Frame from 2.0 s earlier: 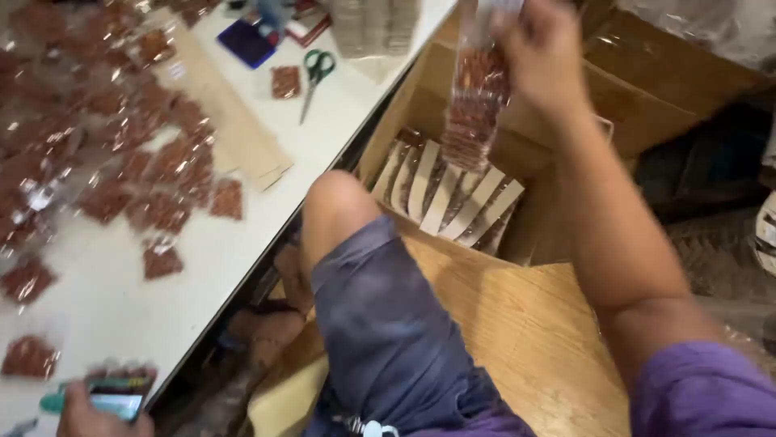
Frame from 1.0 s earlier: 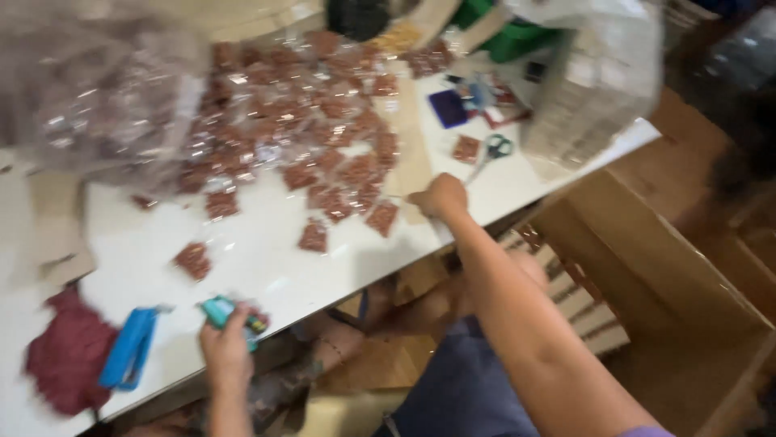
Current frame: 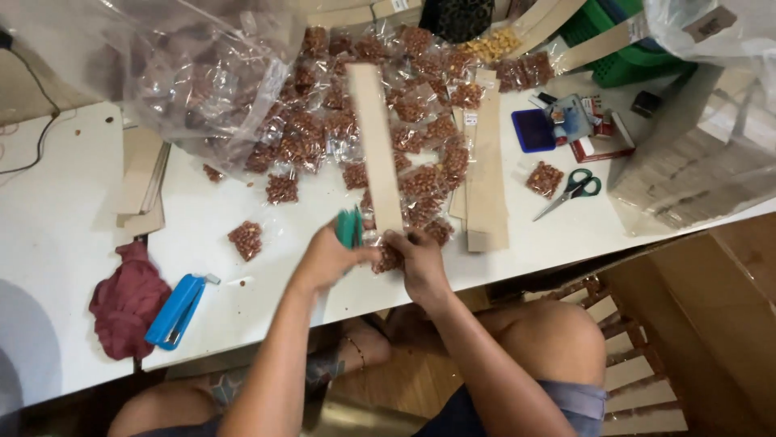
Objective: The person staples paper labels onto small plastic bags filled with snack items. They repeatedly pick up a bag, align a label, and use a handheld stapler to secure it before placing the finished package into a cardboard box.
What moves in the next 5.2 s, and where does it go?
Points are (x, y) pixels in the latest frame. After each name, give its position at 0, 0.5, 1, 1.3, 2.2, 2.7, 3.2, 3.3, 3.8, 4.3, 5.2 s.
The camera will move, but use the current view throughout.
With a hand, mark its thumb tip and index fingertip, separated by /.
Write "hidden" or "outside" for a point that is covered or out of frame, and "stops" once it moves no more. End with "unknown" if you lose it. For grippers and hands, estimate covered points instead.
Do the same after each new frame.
green stapler: (349, 228) (327, 235) (342, 229) (329, 235) (327, 218) (284, 222) (341, 219) (338, 218) (335, 210) (304, 179) (343, 207)
labeled cardboard strip: (376, 152) (452, 176) (374, 158) (370, 151) (381, 158) (384, 183) (387, 175) (385, 164) (378, 160) (394, 153) (381, 166)
small peanut packet: (387, 256) (364, 271) (378, 263) (372, 269) (372, 272) (376, 273) (375, 284) hidden hidden hidden (385, 287)
small peanut packet: (246, 239) (246, 239) (246, 239) (246, 239) (246, 239) (248, 222) (376, 266) (375, 266) (380, 266) (387, 263) hidden
small peanut packet: (281, 187) (281, 187) (281, 187) (281, 187) (281, 187) (281, 187) (281, 187) (281, 187) (281, 187) (280, 185) (379, 249)
left hand: (383, 250)/(369, 230) (364, 241)/(351, 233) (372, 243)/(358, 235) (359, 244)/(346, 235) (330, 225)/(318, 222) (270, 233)/(269, 228) (360, 241)/(352, 231) (358, 239)/(351, 231) (356, 208)/(347, 205) (320, 184)/(310, 183) (369, 223)/(354, 213)
right hand: (379, 233)/(384, 229) (398, 231)/(399, 235) (381, 242)/(394, 224) (375, 246)/(381, 231) (374, 249)/(376, 238) (379, 245)/(380, 237) (382, 238)/(383, 244) (377, 238)/(379, 240) (381, 242)/(382, 247) (393, 241)/(389, 229) (384, 232)/(386, 235)

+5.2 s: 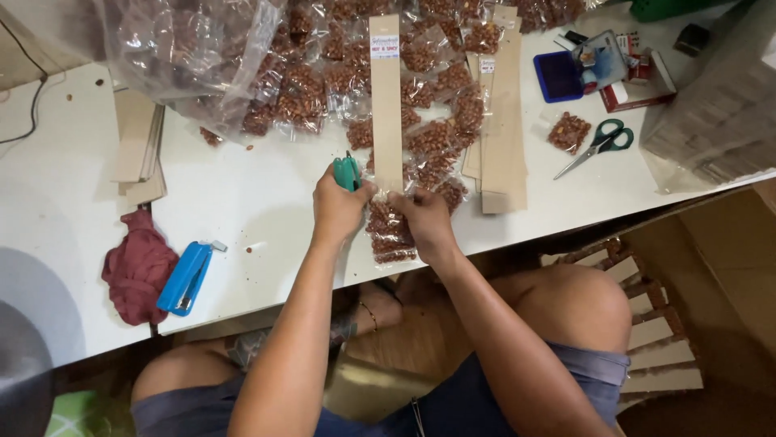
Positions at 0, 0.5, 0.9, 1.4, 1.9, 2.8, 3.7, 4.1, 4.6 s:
green stapler: (347, 174) (353, 157) (309, 130) (373, 145) (355, 144) (391, 148) (358, 160) (345, 170) (371, 217)
labeled cardboard strip: (387, 127) (372, 112) (401, 141) (402, 131) (400, 122) (408, 121) (410, 121) (418, 123) (418, 134)
small peanut packet: (393, 256) (399, 259) (404, 262) (405, 260) (405, 258) (408, 253) (411, 253) (412, 252) hidden
left hand: (375, 189)/(359, 179) (364, 133)/(379, 147) (297, 128)/(294, 122) (396, 172)/(384, 145) (374, 129)/(378, 138) (407, 98)/(395, 121) (340, 122)/(363, 143) (327, 134)/(357, 152) (358, 179)/(380, 210)
right hand: (391, 200)/(393, 202) (392, 200)/(393, 196) (408, 199)/(403, 189) (405, 186)/(404, 195) (402, 185)/(402, 189) (409, 180)/(406, 181) (411, 183)/(410, 185) (419, 177)/(424, 174) (383, 193)/(379, 175)

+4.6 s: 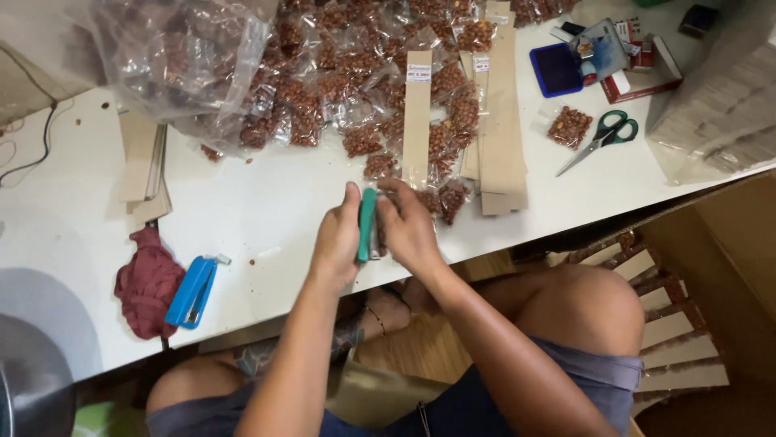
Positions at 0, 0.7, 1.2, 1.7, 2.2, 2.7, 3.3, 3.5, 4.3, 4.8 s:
green stapler: (367, 225) (345, 282) (358, 321) (346, 275) (338, 195) (305, 173) (378, 248) (372, 266) (351, 252) (350, 305)
left hand: (352, 187)/(377, 217) (292, 206)/(302, 231) (299, 260)/(296, 296) (297, 262)/(285, 250) (331, 289)/(325, 283) (317, 286)/(313, 284) (343, 272)/(339, 269) (338, 306)/(335, 296) (359, 338)/(358, 322) (324, 308)/(360, 259)
right hand: (377, 201)/(373, 182) (344, 257)/(319, 264) (352, 281)/(332, 290) (348, 258)/(334, 273) (334, 211)/(358, 197) (309, 194)/(330, 183) (393, 234)/(349, 229) (383, 251)/(345, 238) (381, 232)/(353, 238) (348, 251)/(351, 258)

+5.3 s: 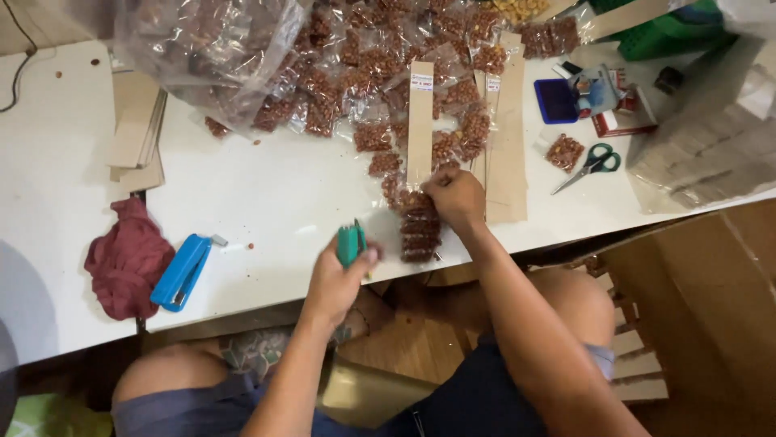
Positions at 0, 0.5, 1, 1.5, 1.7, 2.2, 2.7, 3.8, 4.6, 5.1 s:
green stapler: (350, 245) (371, 163) (420, 183) (372, 171) (371, 167) (387, 154) (363, 168) (379, 132) (401, 146) (407, 120)
labeled cardboard strip: (420, 152) (417, 130) (414, 124) (422, 138) (427, 135) (417, 127) (444, 149) (431, 143) (451, 152) (437, 156)
small peanut packet: (372, 136) (372, 136) (372, 136) (372, 136) (372, 136) (372, 136) (372, 136) hidden (435, 176) (431, 203)
left hand: (376, 249)/(370, 240) (401, 185)/(383, 169) (408, 188)/(419, 167) (407, 183)/(377, 167) (399, 183)/(378, 169) (396, 130)/(398, 142) (389, 196)/(358, 177) (407, 125)/(398, 132) (439, 165)/(416, 153) (429, 103)/(428, 131)
right hand: (426, 185)/(426, 182) (417, 187)/(422, 181) (420, 183)/(421, 183) (417, 189)/(421, 185) (414, 189)/(419, 186) (413, 194)/(415, 192) (435, 190)/(432, 181) (425, 179)/(425, 177) (462, 154)/(436, 169) (430, 173)/(428, 170)

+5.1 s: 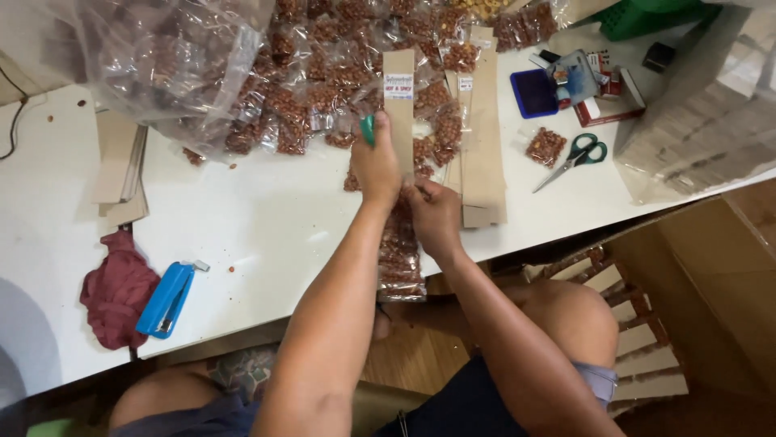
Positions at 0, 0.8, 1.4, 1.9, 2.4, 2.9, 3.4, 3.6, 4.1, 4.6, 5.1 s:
green stapler: (369, 132) (385, 213) (373, 130) (327, 105) (371, 120) (379, 125) (424, 116) (404, 125) (401, 112) (381, 96) (404, 106)
labeled cardboard strip: (400, 168) (407, 181) (395, 185) (403, 203) (412, 198) (413, 206) (412, 198) (415, 202) (410, 208) stops
left hand: (387, 115)/(395, 140) (399, 205)/(397, 196) (392, 107)/(394, 125) (347, 128)/(344, 100) (400, 131)/(389, 131) (400, 148)/(389, 132) (418, 154)/(423, 119) (423, 153)/(411, 128) (421, 103)/(417, 118) (391, 126)/(391, 99) (424, 126)/(412, 115)
right hand: (400, 183)/(399, 180) (416, 171)/(412, 174) (402, 181)/(400, 179) (434, 143)/(408, 159) (421, 160)/(419, 166) (426, 167)/(421, 169) (454, 135)/(427, 146) (430, 150)/(427, 156) (426, 162)/(422, 160) (469, 136)/(429, 151) (428, 144)/(428, 155)

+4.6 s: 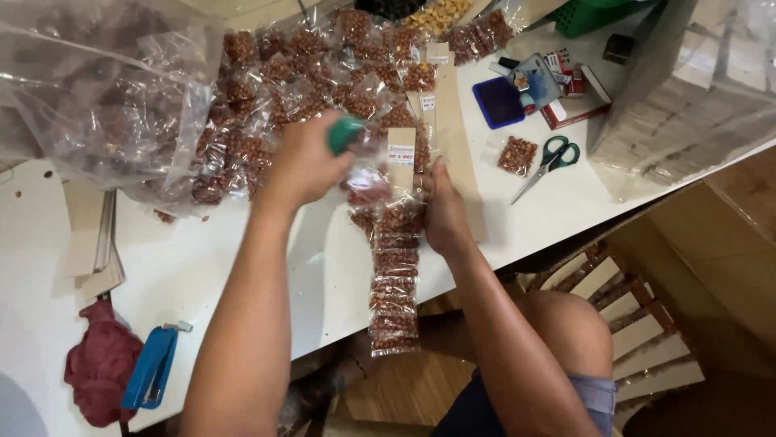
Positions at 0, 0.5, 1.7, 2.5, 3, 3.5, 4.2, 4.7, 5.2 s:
green stapler: (344, 134) (370, 139) (298, 278) (288, 290) (291, 297) (298, 306) (315, 315) (308, 302) (308, 299)
labeled cardboard strip: (396, 237) (399, 236) (496, 205) outside (605, 321) hidden hidden hidden hidden
left hand: (359, 162)/(355, 134) (393, 156)/(380, 146) (298, 256)/(308, 261) (295, 274)/(302, 280) (298, 280)/(301, 283) (313, 295)/(315, 292) (334, 303)/(336, 299) (322, 293)/(326, 291) (323, 293)/(324, 292)
right hand: (439, 161)/(403, 179) (399, 175)/(401, 185) (511, 226)/(517, 206) outside (529, 366)/(548, 342) (530, 140)/(532, 140) (307, 109)/(305, 73) (344, 114)/(371, 93) (360, 178)/(367, 152)

